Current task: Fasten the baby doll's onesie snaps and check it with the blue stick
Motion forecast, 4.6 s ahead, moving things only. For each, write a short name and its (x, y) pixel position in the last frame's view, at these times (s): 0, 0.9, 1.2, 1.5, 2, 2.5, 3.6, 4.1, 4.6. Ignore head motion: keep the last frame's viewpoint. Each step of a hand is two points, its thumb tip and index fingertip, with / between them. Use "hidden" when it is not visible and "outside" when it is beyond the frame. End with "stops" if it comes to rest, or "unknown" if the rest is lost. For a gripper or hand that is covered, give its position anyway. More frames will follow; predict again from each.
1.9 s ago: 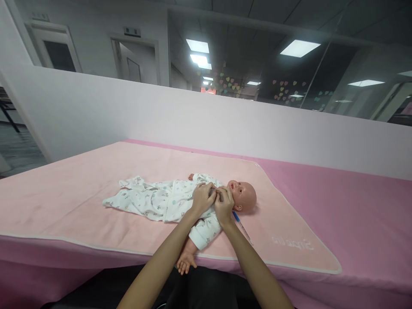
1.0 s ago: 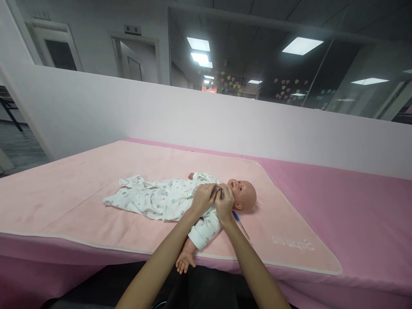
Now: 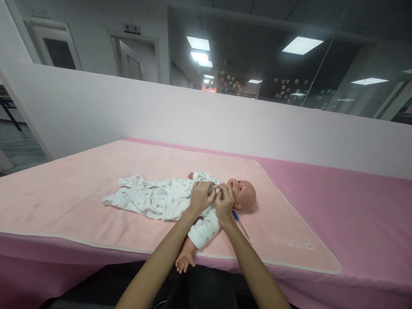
left hand: (213, 189)/(215, 187) (202, 193)/(204, 191) (201, 192)/(203, 193) (202, 193)/(203, 192) (202, 192)/(204, 193) (203, 193)/(204, 192) (202, 192)/(202, 188) (189, 195)/(191, 194) (188, 193)/(190, 191)
right hand: (222, 191)/(216, 187) (210, 192)/(206, 192) stops

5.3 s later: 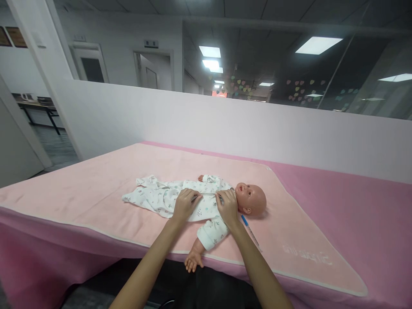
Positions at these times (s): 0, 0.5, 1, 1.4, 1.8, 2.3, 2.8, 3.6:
thermometer stick with blue end: (250, 232) (250, 232) (250, 232) (250, 232) (250, 232) (250, 232) (245, 223) (232, 190)
left hand: (201, 196)/(199, 198) (201, 195)/(201, 192) (201, 195)/(201, 194) (199, 196)/(202, 197) (196, 196)/(198, 196) (193, 195)/(194, 193) (201, 179)/(205, 178) (225, 177)/(224, 172)
right hand: (218, 195)/(215, 196) (218, 195)/(215, 196) (217, 195)/(215, 196) (218, 195)/(216, 197) (218, 194)/(216, 197) (218, 195)/(216, 196) (239, 218)/(239, 208) (239, 193)/(232, 193)

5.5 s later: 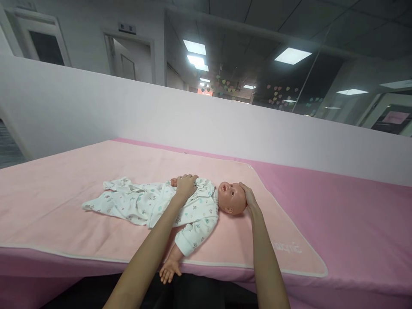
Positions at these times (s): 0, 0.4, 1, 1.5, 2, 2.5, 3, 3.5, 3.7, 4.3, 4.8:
left hand: (193, 186)/(198, 179) (194, 186)/(198, 179) (192, 186)/(198, 179) (193, 186)/(198, 179) (193, 186)/(198, 179) (193, 186)/(198, 179) (193, 186)/(198, 181) (193, 186)/(197, 181) (193, 186)/(197, 181) (192, 184)/(197, 176) (210, 194)/(210, 190)
right hand: (239, 183)/(234, 185) (245, 187)/(238, 187) (240, 184)/(230, 189) (241, 184)/(230, 188) (241, 183)/(230, 188) (248, 183)/(244, 183) (239, 184)/(237, 188) stops

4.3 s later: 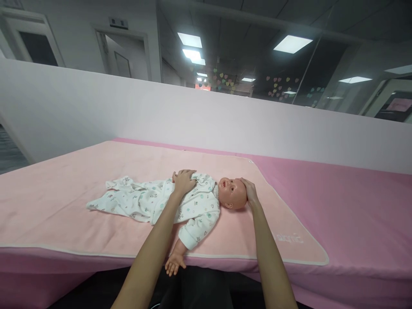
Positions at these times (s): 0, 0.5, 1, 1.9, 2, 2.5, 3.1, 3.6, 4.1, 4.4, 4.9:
thermometer stick with blue end: hidden hidden hidden (218, 185) (219, 191) (243, 227) stops
left hand: (193, 180)/(197, 173) (210, 189)/(211, 186) (197, 175)/(200, 172) (207, 186)/(214, 183) (208, 187)/(214, 185) (205, 186)/(210, 183) (205, 182)/(207, 181) (208, 185)/(211, 185) (207, 188)/(211, 186) stops
right hand: (240, 179)/(238, 182) (241, 179)/(237, 181) (238, 176)/(235, 176) (237, 184)/(235, 184) (238, 190)/(236, 189) (255, 232)/(255, 234) (209, 192)/(205, 187) (211, 189)/(206, 187) stops

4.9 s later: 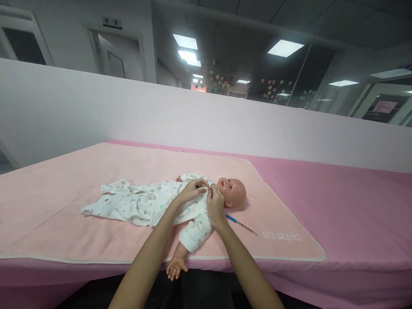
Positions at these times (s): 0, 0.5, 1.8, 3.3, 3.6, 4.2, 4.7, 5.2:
left hand: (208, 189)/(209, 187) (206, 186)/(210, 183) (194, 196)/(198, 194) (189, 195)/(193, 195) (190, 195)/(195, 193) (193, 196)/(192, 194) (184, 196)/(184, 194) (179, 198)/(180, 198)
right hand: (212, 190)/(206, 188) (209, 190)/(206, 184) (202, 191)/(199, 193) (198, 193)/(198, 195) (203, 192)/(199, 191) (209, 192)/(202, 185) (211, 193)/(203, 188) (180, 194)/(177, 195)

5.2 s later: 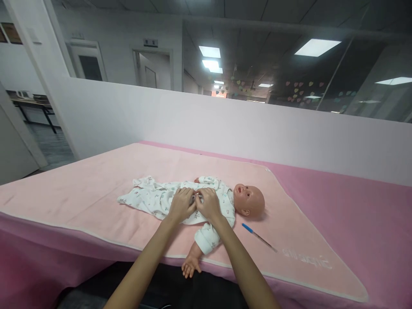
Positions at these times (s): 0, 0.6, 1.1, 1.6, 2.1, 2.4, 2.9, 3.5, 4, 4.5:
thermometer stick with blue end: (259, 237) (259, 237) (259, 237) (259, 237) (259, 237) (259, 237) (259, 237) (259, 237) (256, 234) (258, 227)
left hand: (196, 198)/(197, 198) (197, 195)/(197, 194) (198, 195)/(196, 196) (197, 198)/(195, 187) (189, 199)/(194, 191) (190, 197)/(194, 195) (196, 197)/(196, 198) (184, 191)/(186, 188) (209, 195)/(213, 193) (221, 196)/(225, 192)
right hand: (197, 194)/(195, 194) (201, 193)/(197, 194) (200, 194)/(196, 195) (200, 194)/(197, 195) (198, 195)/(196, 197) (201, 194)/(198, 194) (200, 194)/(199, 195) (206, 191)/(204, 193) (258, 232)/(257, 230) (253, 220)/(256, 225)

